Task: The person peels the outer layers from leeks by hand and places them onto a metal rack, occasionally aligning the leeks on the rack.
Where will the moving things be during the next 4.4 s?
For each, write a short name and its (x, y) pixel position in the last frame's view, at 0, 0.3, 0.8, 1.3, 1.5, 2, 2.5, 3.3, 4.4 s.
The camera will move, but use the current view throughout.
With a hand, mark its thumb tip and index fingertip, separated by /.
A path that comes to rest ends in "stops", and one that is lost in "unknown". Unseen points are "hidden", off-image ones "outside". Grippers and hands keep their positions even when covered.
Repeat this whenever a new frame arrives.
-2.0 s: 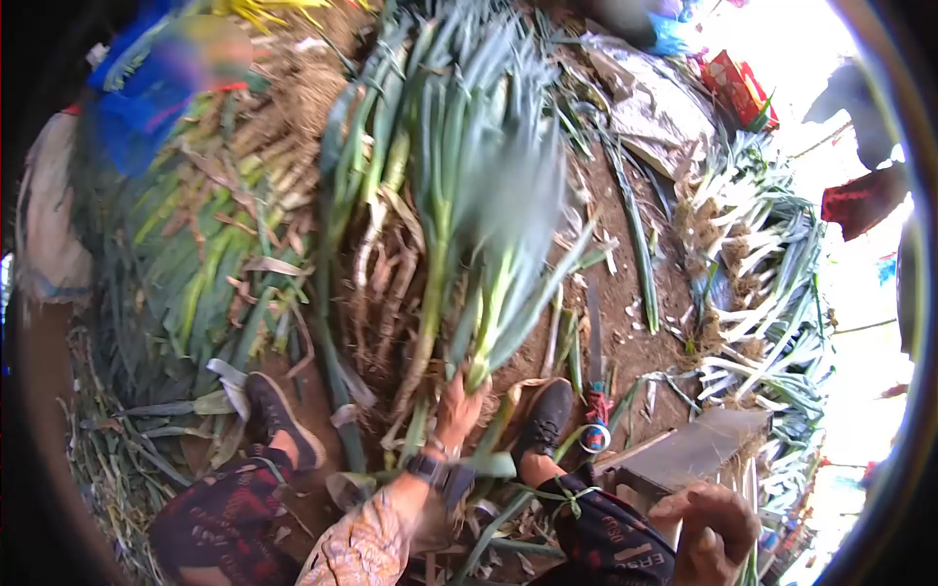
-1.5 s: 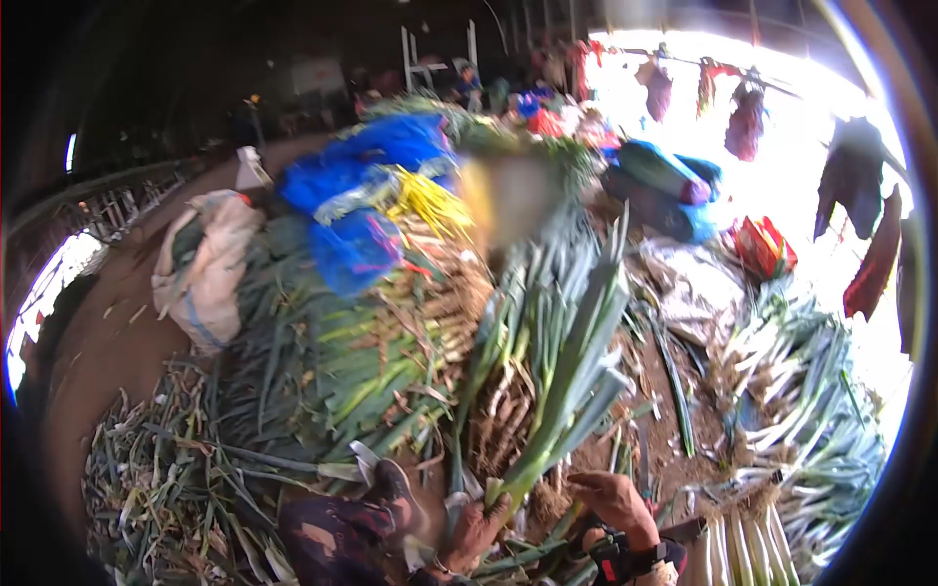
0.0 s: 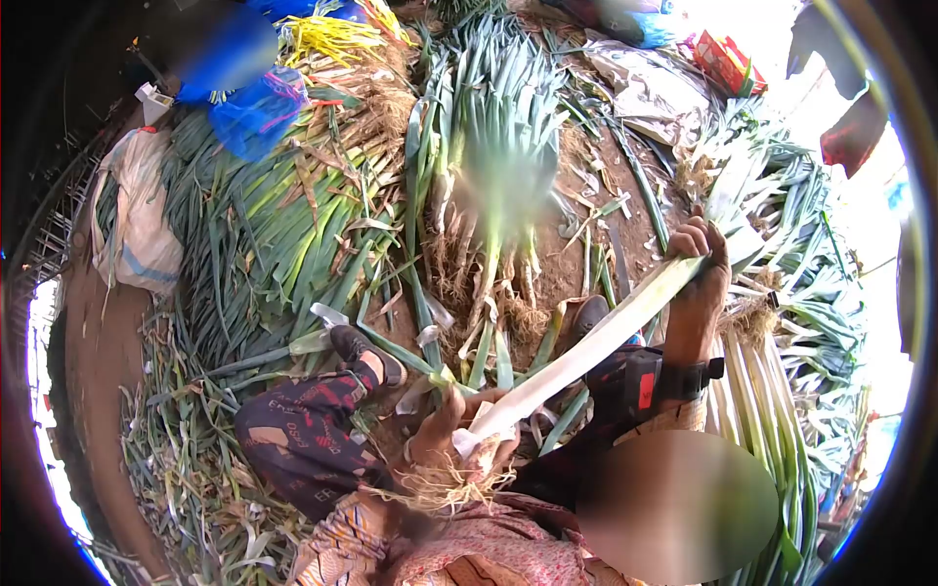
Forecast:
leek with white stalk and green leaves: (660, 289) (616, 290) (548, 250) (508, 222) (507, 241) (458, 252) (414, 294) hidden (559, 265)
long green outer leek leaf: hidden hidden hidden hidden (510, 146) (455, 130) (290, 260) (161, 545) hidden
left hand: (446, 388)/(523, 401) (401, 451)/(434, 457) (351, 425)/(324, 380) (513, 259)/(508, 232) (510, 276)/(503, 260) (458, 279)/(440, 255) (351, 321)/(354, 305) (173, 543)/(176, 535) (298, 468)/(290, 452)
right hand: (716, 226)/(704, 205) (673, 211)/(665, 204) (593, 200)/(594, 196) (532, 206)/(532, 186) (521, 208)/(515, 196) (487, 225)/(485, 208) (498, 190)/(489, 188) (384, 163)/(382, 163) (626, 165)/(616, 155)

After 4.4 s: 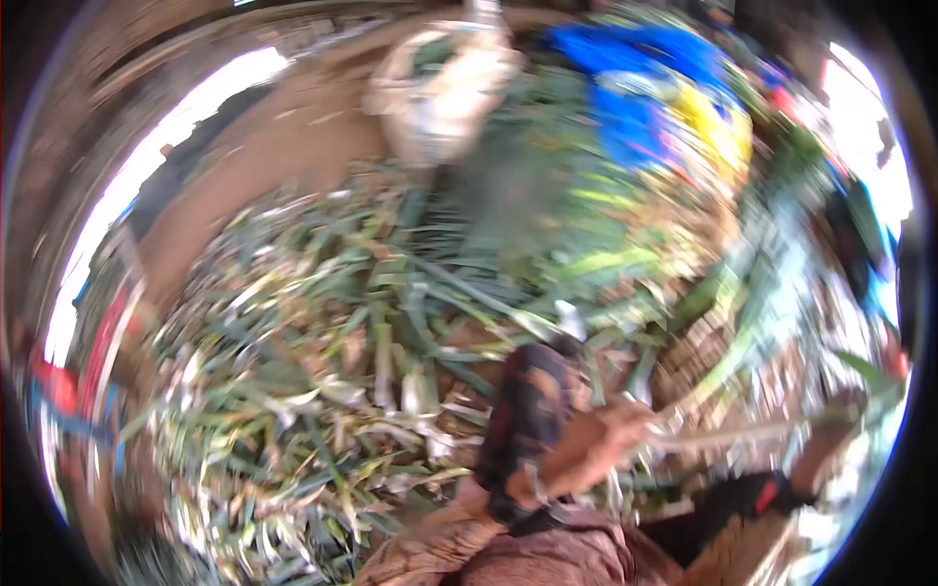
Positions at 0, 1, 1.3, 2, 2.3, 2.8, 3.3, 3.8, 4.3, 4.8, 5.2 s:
leek with white stalk and green leaves: (799, 425) (812, 492) (808, 488) (812, 489) (811, 499) (801, 502) (788, 487) (785, 494) (794, 495) stops
left hand: (630, 436)/(651, 422) (700, 495)/(712, 485) (700, 508)/(706, 491) (682, 486)/(684, 456) (672, 467)/(684, 450) (631, 406)/(632, 419) (769, 491)/(773, 480) (494, 309)/(496, 329) (729, 497)/(737, 482) (720, 490)/(729, 482) (728, 482)/(734, 472)
right hand: (857, 398)/(855, 391) (848, 488)/(844, 485) (821, 492)/(832, 475) (850, 488)/(850, 475) unknown

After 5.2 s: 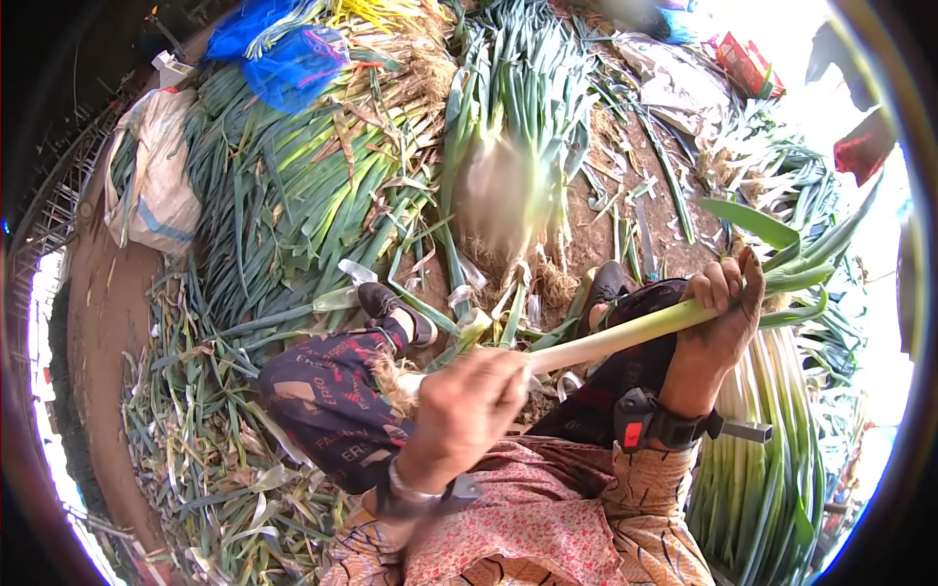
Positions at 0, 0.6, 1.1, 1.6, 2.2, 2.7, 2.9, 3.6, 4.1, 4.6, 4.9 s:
leek with white stalk and green leaves: (674, 318) (669, 323) (689, 333) (696, 332) (702, 324) (688, 328) (687, 328) (664, 321) (610, 342) (619, 345) (633, 354)
left hand: (522, 375)/(520, 358) (500, 396)/(488, 345) (539, 404)/(532, 380) (551, 409)/(542, 391) (283, 385)/(297, 373) (534, 394)/(531, 367) (531, 383)/(533, 362) (423, 388)/(417, 369) (482, 424)/(475, 419) (475, 421)/(470, 411) (480, 428)/(474, 418)
right hand: (758, 263)/(748, 253) (761, 262)/(752, 279) (795, 289)/(790, 237) (790, 289)/(785, 245) (785, 282)/(779, 265) (777, 281)/(773, 263) (780, 283)/(776, 263) (741, 284)/(741, 269) (699, 251)/(725, 232) (707, 251)/(734, 226) (720, 266)/(747, 236)

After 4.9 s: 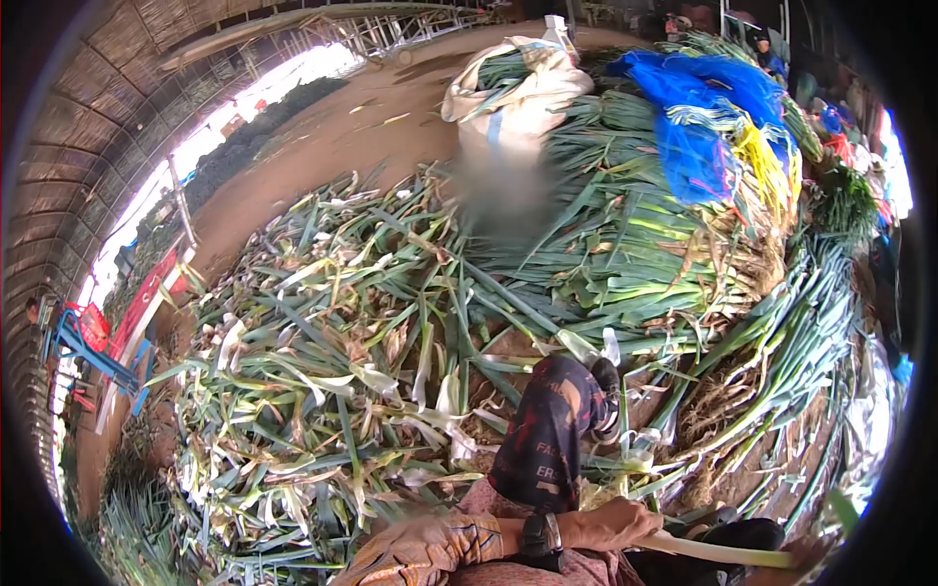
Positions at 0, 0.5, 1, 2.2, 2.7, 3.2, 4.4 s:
leek with white stalk and green leaves: (755, 557) (735, 575) (747, 557) hidden hidden hidden hidden
left hand: (646, 534)/(649, 525) (644, 536)/(654, 528) (614, 398)/(616, 406) (676, 552)/(704, 537) (695, 575)/(715, 564) (689, 581)/(705, 575) unknown

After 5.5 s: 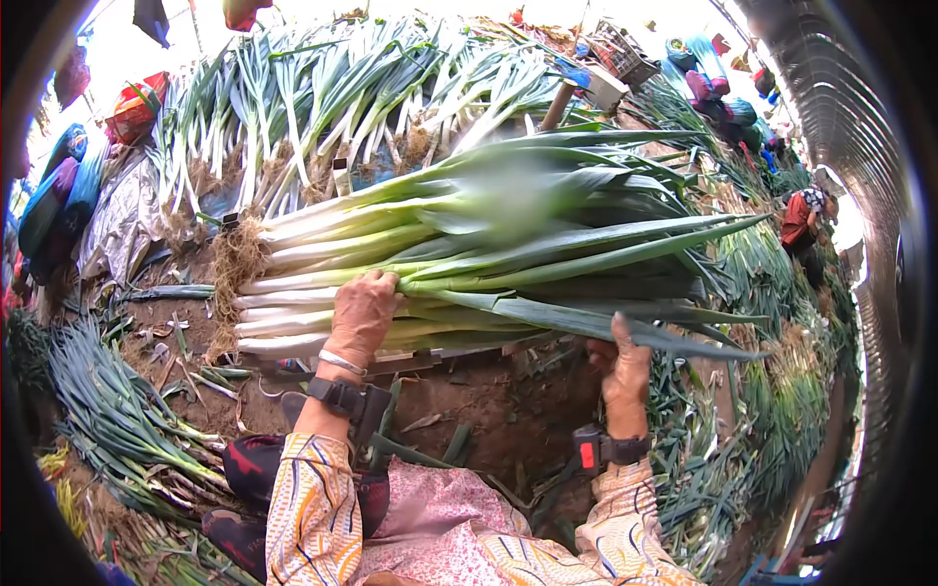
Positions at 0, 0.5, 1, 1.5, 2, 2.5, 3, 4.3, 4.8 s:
leek with white stalk and green leaves: (403, 280) (398, 280) (388, 268) (388, 268) (388, 268) (388, 268) (388, 268) hidden hidden
left hand: (401, 301)/(392, 284) (405, 302)/(396, 290) (252, 312)/(248, 289) (248, 308)/(247, 286) (300, 288)/(303, 274) (284, 300)/(282, 298) (241, 324)/(242, 320) (300, 571)/(295, 563) (195, 504)/(191, 502)
right hand: (615, 316)/(615, 321) (598, 303)/(602, 295) (533, 351)/(533, 334) (403, 298)/(380, 270) (408, 288)/(388, 266) stops

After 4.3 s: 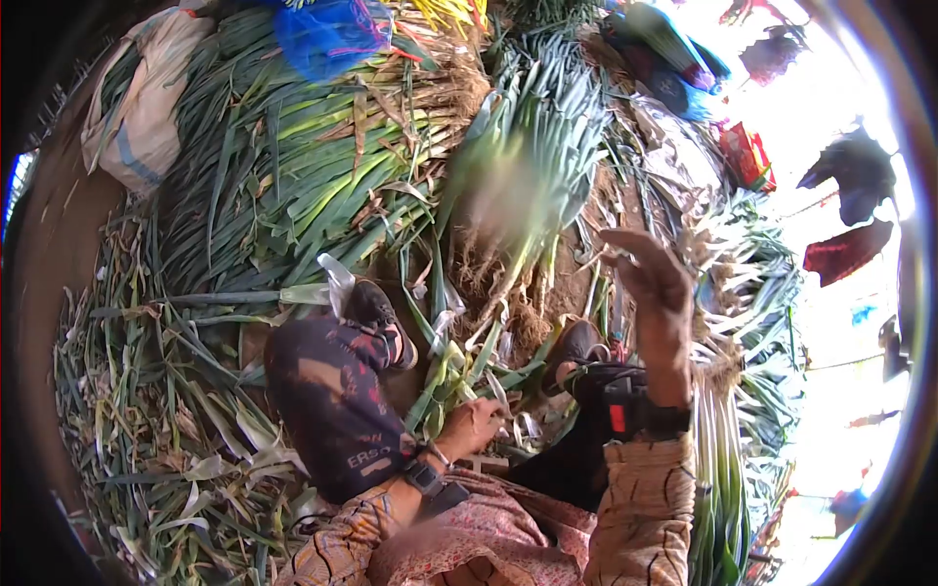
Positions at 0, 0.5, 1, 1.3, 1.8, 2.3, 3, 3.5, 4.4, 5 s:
leek with white stalk and green leaves: (525, 252) (527, 246) (514, 325) (513, 303) (609, 303) (611, 288) (618, 291) (624, 291) (633, 305) (612, 287)
long green outer leek leaf: hidden hidden (555, 282) (589, 280) (610, 294) (638, 314) (545, 461) hidden hidden hidden
left hand: (504, 423)/(503, 412) (525, 261)/(519, 251) (537, 334)/(516, 313) (554, 340)/(536, 315) (631, 411)/(614, 375) (626, 325)/(627, 308) (481, 486)/(487, 471) (500, 464)/(479, 398) (496, 481)/(515, 443) (625, 344)/(613, 291)
right hand: (628, 267)/(628, 235) (693, 262)/(684, 255) (701, 271)/(691, 264) (661, 282)/(649, 273) (700, 322)/(676, 283) (694, 258)/(685, 255) (700, 257)/(693, 258) (720, 261)/(709, 258) (697, 252)/(684, 260) (703, 254)/(668, 213)

